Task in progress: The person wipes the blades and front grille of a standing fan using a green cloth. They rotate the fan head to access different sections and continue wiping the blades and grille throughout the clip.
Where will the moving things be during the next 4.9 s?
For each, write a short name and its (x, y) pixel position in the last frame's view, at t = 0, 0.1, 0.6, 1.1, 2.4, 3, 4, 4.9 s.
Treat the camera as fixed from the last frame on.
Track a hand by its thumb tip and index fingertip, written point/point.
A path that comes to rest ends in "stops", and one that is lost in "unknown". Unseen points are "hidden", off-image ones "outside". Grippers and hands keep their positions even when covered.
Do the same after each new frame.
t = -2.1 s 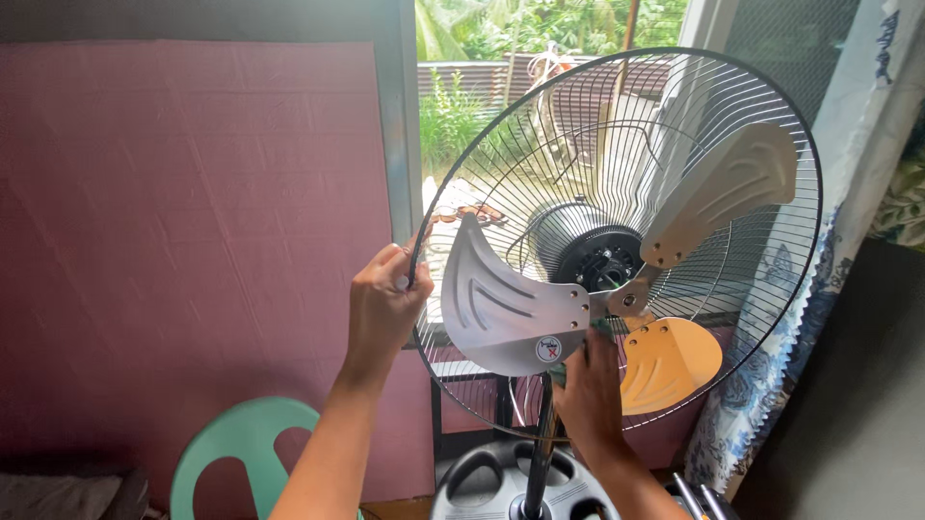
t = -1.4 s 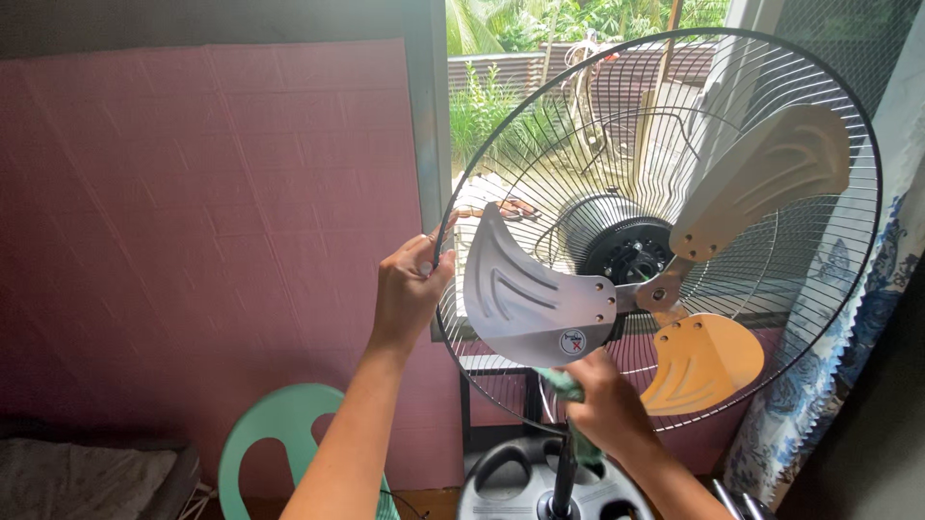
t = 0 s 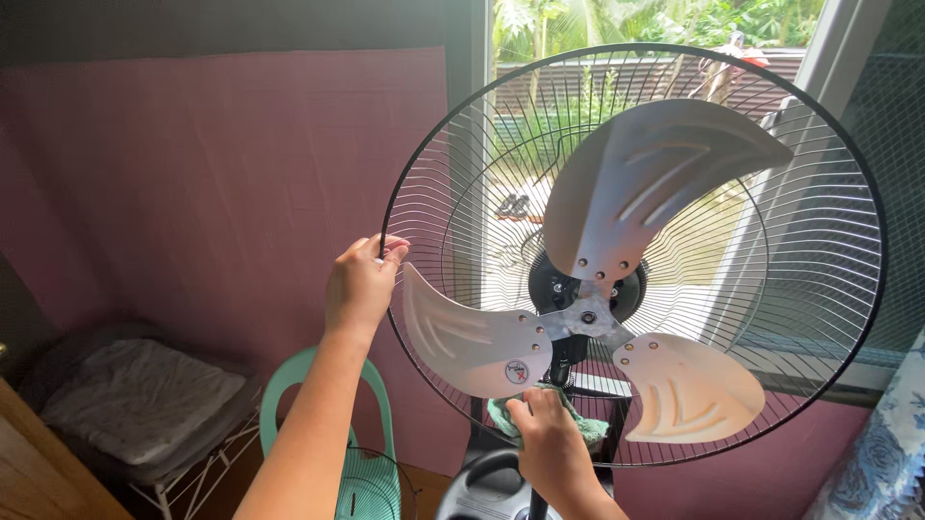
green cloth: (546, 419) (541, 425) (537, 427) (507, 423) (563, 377) (562, 391) (551, 424) (592, 357)
white and blue spray bottle: hidden hidden hidden (402, 481) (449, 511) (451, 513) (463, 506) outside
left hand: (404, 248)/(401, 246) (405, 249)/(400, 248) (402, 343)/(410, 359) (425, 379)/(431, 382) (449, 396)/(453, 399) (458, 397)/(460, 403) (461, 396)/(462, 397) (506, 426)/(504, 434)
right hand: (532, 438)/(512, 404) (529, 450)/(511, 423) (506, 433)/(508, 416) (494, 410)/(502, 380) (541, 416)/(535, 376) (546, 411)/(537, 389) (533, 448)/(511, 405) (594, 386)/(572, 349)

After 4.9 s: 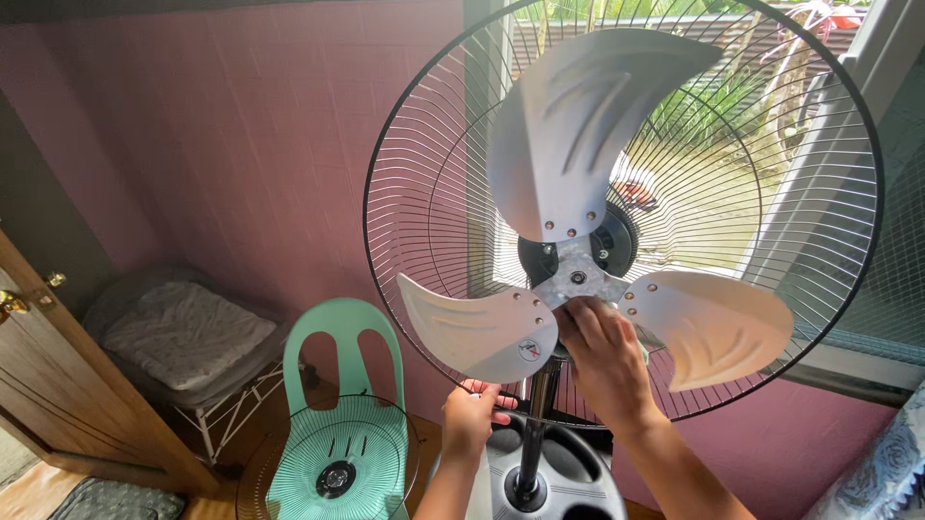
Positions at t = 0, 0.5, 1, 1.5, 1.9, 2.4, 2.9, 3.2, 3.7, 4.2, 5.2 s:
green cloth: (578, 321) (605, 419) (617, 381) (607, 399) (562, 439) (628, 376) (628, 335) (640, 370) (638, 338) (671, 420) (678, 393)
white and blue spray bottle: (480, 488) (486, 489) (485, 484) (482, 488) (481, 489) (529, 493) (524, 498) (523, 495) stops
left hand: (496, 382)/(494, 390) (488, 394)/(495, 392) (489, 390)/(491, 388) (485, 390)/(489, 390) (486, 389)/(489, 388) (533, 399)/(540, 409) (534, 400)/(539, 415) stops
right hand: (579, 350)/(558, 310) (567, 438)/(552, 414) (576, 395)/(565, 368) (565, 417)/(547, 390) (544, 454)/(545, 431) (588, 404)/(577, 374) (597, 368)/(577, 343) (613, 395)/(589, 365) (615, 367)/(592, 327) (625, 426)/(616, 411) (642, 409)/(636, 371)

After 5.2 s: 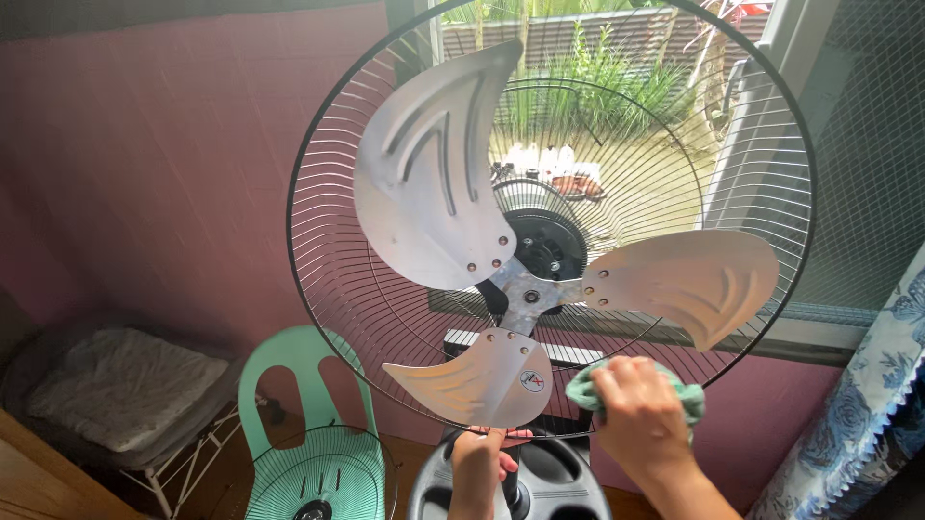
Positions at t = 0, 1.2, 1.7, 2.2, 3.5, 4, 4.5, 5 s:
green cloth: (636, 391) (534, 504) (527, 508) (520, 509) (470, 507) (478, 494) (496, 488) (508, 505)
white and blue spray bottle: (502, 508) hidden outside outside hidden outside outside hidden
left hand: (501, 419)/(512, 430) (489, 479)/(486, 489) (463, 504)/(462, 477) (447, 489)/(463, 454) (418, 482)/outside (437, 490)/(443, 496) (394, 460)/(395, 462) (414, 490)/(407, 452)
right hand: (605, 412)/(594, 375) (560, 484)/(558, 452) (555, 465)/(557, 465) (562, 469)/(539, 441) (495, 477)/(467, 468) (504, 483)/(481, 460) (576, 441)/(585, 419) (566, 450)/(561, 423)

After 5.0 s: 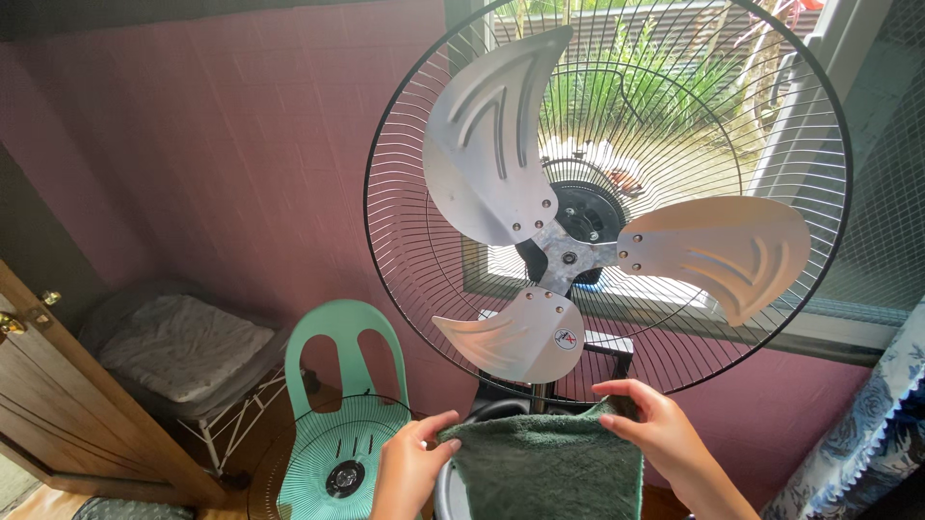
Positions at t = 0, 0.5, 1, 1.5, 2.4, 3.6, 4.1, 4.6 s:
green cloth: (542, 465) (528, 458) (531, 476) (554, 450) (552, 472) (640, 340) (622, 386) (635, 356)
white and blue spray bottle: hidden hidden hidden hidden hidden (520, 491) (521, 472) (501, 453)
left hand: (454, 444)/(448, 411) (449, 439)/(435, 434) (529, 427)/(525, 437) (525, 484)/(510, 436) (541, 458)/(505, 392) (543, 408)/(547, 423) (519, 392)/(542, 402) (520, 400)/(540, 411)
right hand: (600, 419)/(596, 396) (606, 412)/(614, 406) (537, 433)/(542, 424) (569, 424)/(560, 405) (575, 515)/(562, 437) (634, 345)/(630, 310) (604, 402)/(587, 372) (617, 370)/(591, 338)

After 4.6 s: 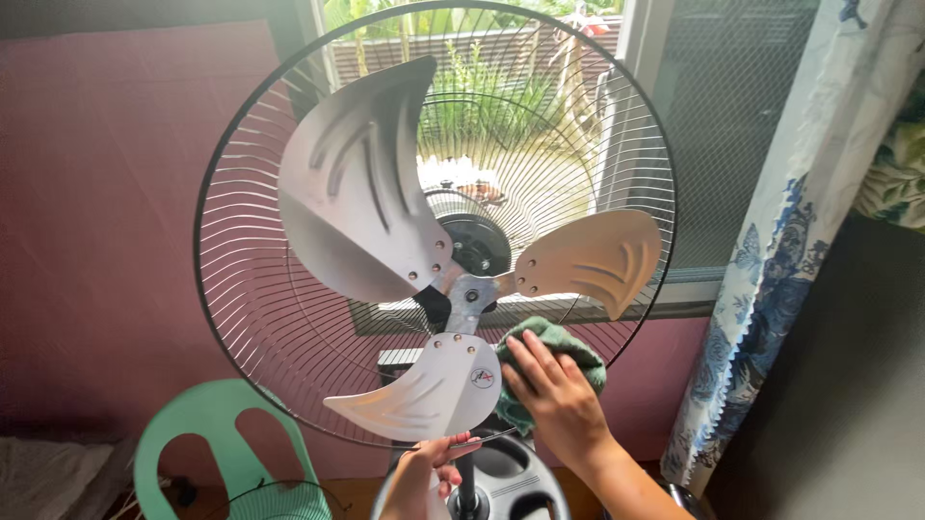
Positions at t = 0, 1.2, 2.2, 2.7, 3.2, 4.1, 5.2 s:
green cloth: (549, 368) (532, 371) (523, 371) (514, 376) (566, 448) (555, 400) (527, 357)
standing fan with metal blades: (471, 295) (445, 297) (453, 302) (460, 307) (456, 303) (449, 299) (447, 296)
white and blue spray bottle: (437, 501) (409, 509) (411, 505) hidden hidden hidden hidden
left hand: (444, 437)/(466, 441) (433, 437)/(455, 446) (434, 435)/(452, 436) (435, 434)/(451, 423) (433, 432)/(452, 430) (451, 418)/(465, 409) (447, 415)/(458, 409)
right hand: (536, 386)/(507, 360) (516, 392)/(504, 365) (520, 399)/(496, 359) (506, 413)/(490, 365) (555, 454)/(551, 437) (559, 443)/(579, 413) (534, 361)/(529, 350)

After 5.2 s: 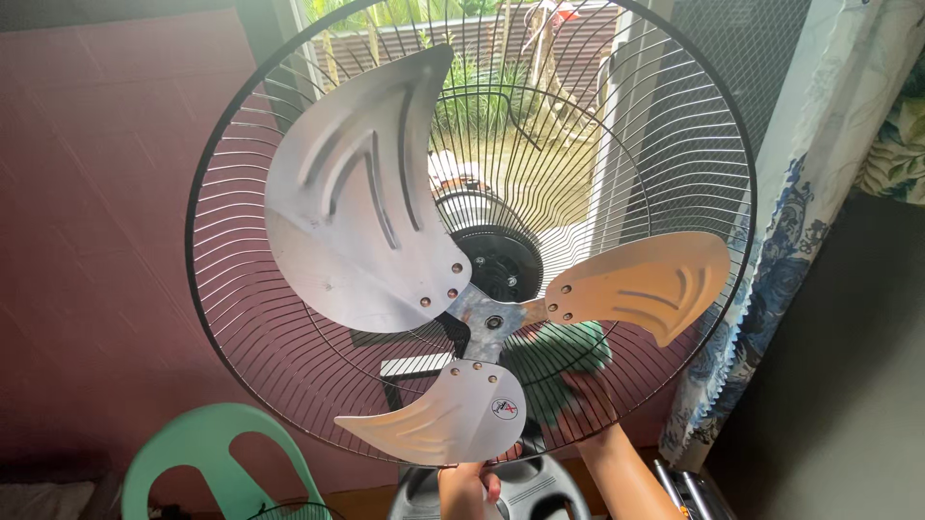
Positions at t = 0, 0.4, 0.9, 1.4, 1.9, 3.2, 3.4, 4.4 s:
green cloth: (556, 365) (578, 395) (563, 373) (557, 378) (576, 447) (549, 472) (531, 450) (511, 461)
standing fan with metal blades: (493, 322) (494, 321) (499, 322) (488, 314) (495, 313) (529, 302) (530, 303) (534, 310)
left hand: (484, 439)/(493, 430) (486, 439)/(493, 431) (488, 439)/(495, 433) (492, 438)/(498, 436) (492, 440)/(498, 439) (455, 456)/(459, 447) (457, 453)/(456, 458) (455, 456)/(455, 458)
right hand: (565, 369)/(558, 357) (586, 386)/(576, 369) (574, 371)/(561, 356) (570, 388)/(557, 372) (587, 448)/(573, 433) (561, 471)/(546, 453) (536, 440)/(519, 428) (526, 435)/(512, 419)

